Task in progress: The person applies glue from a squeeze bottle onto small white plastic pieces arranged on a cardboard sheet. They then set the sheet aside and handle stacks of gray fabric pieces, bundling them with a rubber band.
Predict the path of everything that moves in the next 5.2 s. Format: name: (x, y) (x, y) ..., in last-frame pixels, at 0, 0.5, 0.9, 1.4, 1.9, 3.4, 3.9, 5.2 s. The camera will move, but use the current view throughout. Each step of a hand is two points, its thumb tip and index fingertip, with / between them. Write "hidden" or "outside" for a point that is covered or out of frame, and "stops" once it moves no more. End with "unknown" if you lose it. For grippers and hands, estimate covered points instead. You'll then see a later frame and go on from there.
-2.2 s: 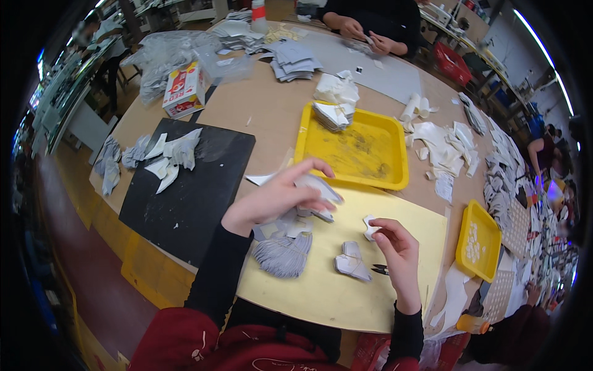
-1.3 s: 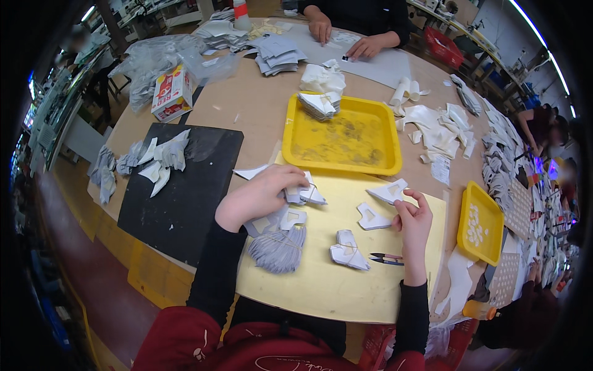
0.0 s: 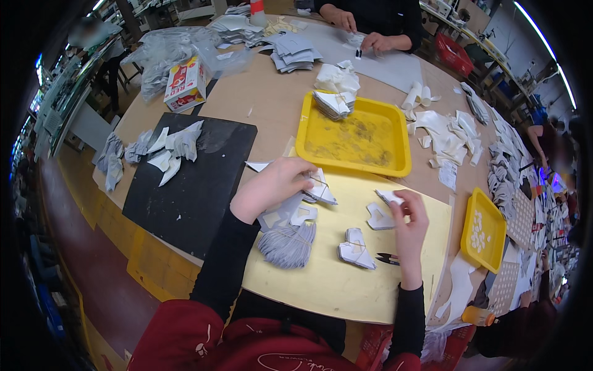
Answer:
stack of gray fabric pieces: (319, 189) (333, 202) (355, 206) (371, 256) (367, 303) (344, 260) (347, 291) (357, 291)
rubber band: (323, 190) (340, 210) (356, 229) (379, 257) (382, 297) (421, 283) stops
left hand: (307, 191)/(312, 172) (331, 204)/(336, 191) (348, 207)/(348, 193) (363, 271)/(368, 241) (353, 306)/(364, 293) (343, 278)/(343, 262) (345, 301)/(362, 271) (341, 304)/(366, 259)
right hand: (394, 206)/(397, 195) (361, 220)/(364, 210) (363, 226)/(372, 202) (370, 268)/(386, 249) (387, 290)/(391, 290) (356, 265)/(357, 263) (397, 300)/(382, 291) (340, 300)/(379, 267)

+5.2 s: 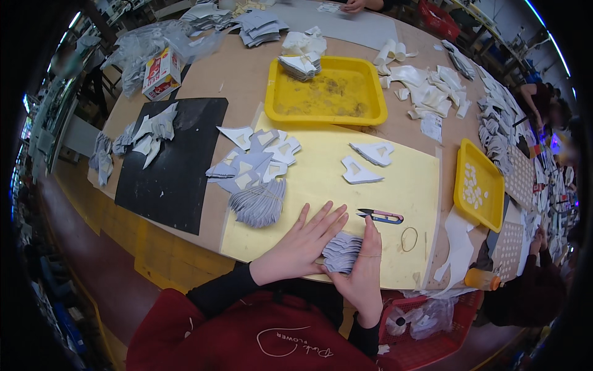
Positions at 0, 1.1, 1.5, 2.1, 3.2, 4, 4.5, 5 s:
stack of gray fabric pieces: (342, 252) (318, 222) (316, 234) (323, 233) (314, 236) (316, 235) (308, 244) (307, 243)
rubber band: hidden (379, 250) (377, 243) (373, 238) (374, 234) (371, 235) (368, 269) (353, 261)
left hand: (328, 269)/(347, 217) (317, 201)/(338, 206) (316, 218)/(339, 222) (311, 219)/(334, 218) (308, 221)/(334, 222) (308, 221)/(338, 225) (302, 221)/(329, 226) (305, 219)/(330, 225)
right hand: (325, 264)/(361, 224) (341, 254)/(372, 212) (342, 240)/(358, 210) (349, 232)/(353, 221) (344, 236)/(349, 226) (334, 240)/(344, 227) (323, 258)/(331, 250) (316, 260)/(324, 241)

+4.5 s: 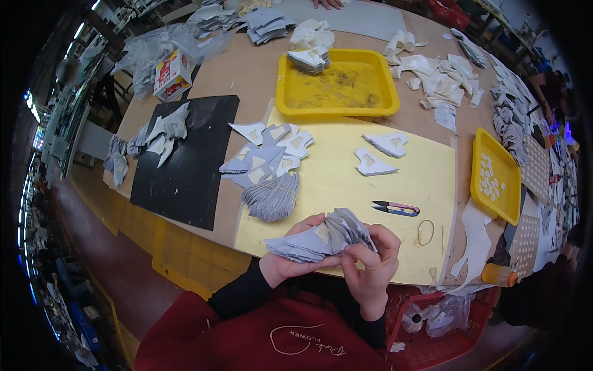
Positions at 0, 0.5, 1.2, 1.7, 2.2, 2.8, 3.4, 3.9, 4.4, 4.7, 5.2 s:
stack of gray fabric pieces: (322, 237) (320, 237) (327, 233) (337, 228) (348, 241) (353, 237) (375, 248) (342, 225) (352, 268) (349, 244) (343, 201)
rubber band: (382, 262) (367, 255) (369, 248) (376, 254) hidden hidden hidden (401, 250) (388, 255) (346, 280) (324, 216)
left hand: (316, 215)/(343, 220) (318, 213)/(344, 218) (323, 215)/(345, 214) (328, 208)/(347, 205) (346, 270)/(355, 214) (354, 250)/(359, 206) (365, 267)/(374, 220) (336, 222)/(354, 214) (348, 259)/(362, 263) (357, 269)/(367, 244) (338, 206)/(338, 179)
right hand: (336, 252)/(343, 243) (329, 254)/(337, 234) (326, 251)/(344, 225) (333, 258)/(364, 222) (348, 252)/(364, 212) (349, 249)/(362, 218) (369, 266)/(385, 228) (390, 248)/(401, 217) (351, 289)/(353, 240) (333, 298)/(319, 276) (410, 293)/(438, 219)

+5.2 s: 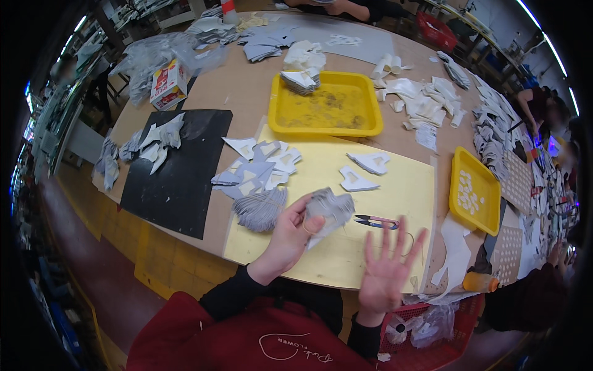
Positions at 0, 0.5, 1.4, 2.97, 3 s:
stack of gray fabric pieces: (328, 213) (334, 237) (336, 249) (338, 237) (338, 238)
rubber band: (310, 227) (347, 293) (327, 249) hidden hidden
left hand: (323, 218)/(323, 193) (336, 249)/(332, 215) (336, 263)/(341, 226) (329, 252)/(332, 224) (329, 253)/(333, 225)
right hand: (392, 295)/(417, 230) (319, 314)/(320, 305) (334, 263)/(357, 224) (341, 252)/(350, 249) (341, 252)/(351, 249)

